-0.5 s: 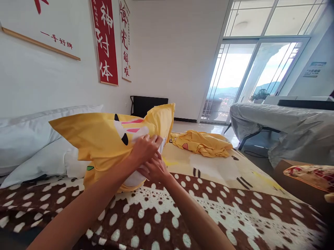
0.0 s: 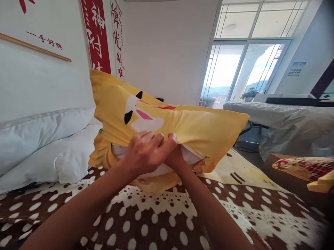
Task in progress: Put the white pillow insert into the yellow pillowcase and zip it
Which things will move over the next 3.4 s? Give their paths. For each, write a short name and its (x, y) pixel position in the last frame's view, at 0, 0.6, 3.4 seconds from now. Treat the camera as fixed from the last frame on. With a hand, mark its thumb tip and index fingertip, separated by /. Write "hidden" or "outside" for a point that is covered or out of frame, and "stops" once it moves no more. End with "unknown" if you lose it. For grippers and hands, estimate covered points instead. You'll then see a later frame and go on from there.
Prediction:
yellow rabbit-print pillowcase: (164, 128) (187, 146) (198, 150)
white pillow insert: (162, 167) (172, 174) (182, 185)
left hand: (165, 139)/(169, 136) (151, 153)/(158, 152) (122, 128)/(116, 127)

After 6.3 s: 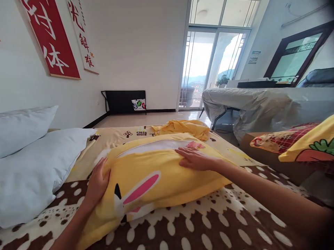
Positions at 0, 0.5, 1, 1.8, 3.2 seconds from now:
yellow rabbit-print pillowcase: (157, 177) (165, 181) (177, 189) (172, 201) (165, 158)
white pillow insert: (157, 146) (159, 149) (161, 153) (163, 160) (172, 201)
left hand: (111, 167)/(111, 159) (140, 166)/(135, 168) (121, 143)/(106, 156) (128, 165)/(128, 169) unknown
right hand: (180, 164)/(175, 153) (185, 150)/(193, 155) (196, 129)/(208, 137) (199, 157)/(199, 157) (263, 127)/(255, 116)

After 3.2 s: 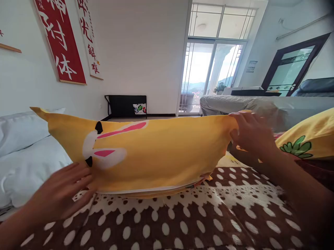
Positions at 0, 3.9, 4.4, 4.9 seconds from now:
yellow rabbit-print pillowcase: (154, 154) (139, 165) (130, 122) (125, 71)
white pillow insert: (157, 190) (137, 196) (125, 155) (91, 132)
right hand: (229, 129)/(225, 120) (221, 128)/(216, 135) (226, 85)/(225, 93) outside

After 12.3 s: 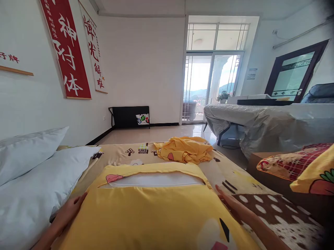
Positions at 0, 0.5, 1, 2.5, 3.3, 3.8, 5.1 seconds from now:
yellow rabbit-print pillowcase: (149, 212) (151, 200) (149, 209) (145, 173) (145, 172) (145, 174) (149, 175)
white pillow insert: (151, 181) (153, 170) (149, 180) (137, 189) (139, 189) (138, 191) (136, 191)
left hand: (88, 191)/(88, 202) (86, 179)/(89, 190) (85, 184)/(86, 183) (186, 187)/(185, 190) (186, 191)/(190, 186) (187, 193)/(191, 185) (195, 184)/(198, 181)

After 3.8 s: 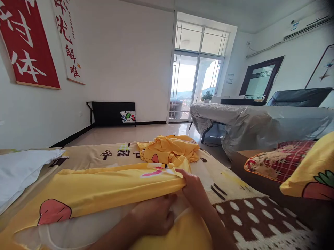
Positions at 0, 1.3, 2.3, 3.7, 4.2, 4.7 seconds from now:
yellow rabbit-print pillowcase: (115, 191) (122, 191) (120, 192) (121, 192) (122, 189) (119, 191)
left hand: (173, 216)/(178, 202) (183, 197)/(187, 192) (187, 197)/(187, 188) (188, 192)/(191, 184) unknown
right hand: (186, 187)/(175, 172) (185, 182)/(177, 170) (188, 177)/(182, 170) (189, 179)/(183, 170) (191, 179)/(185, 170) (192, 179)/(186, 172)

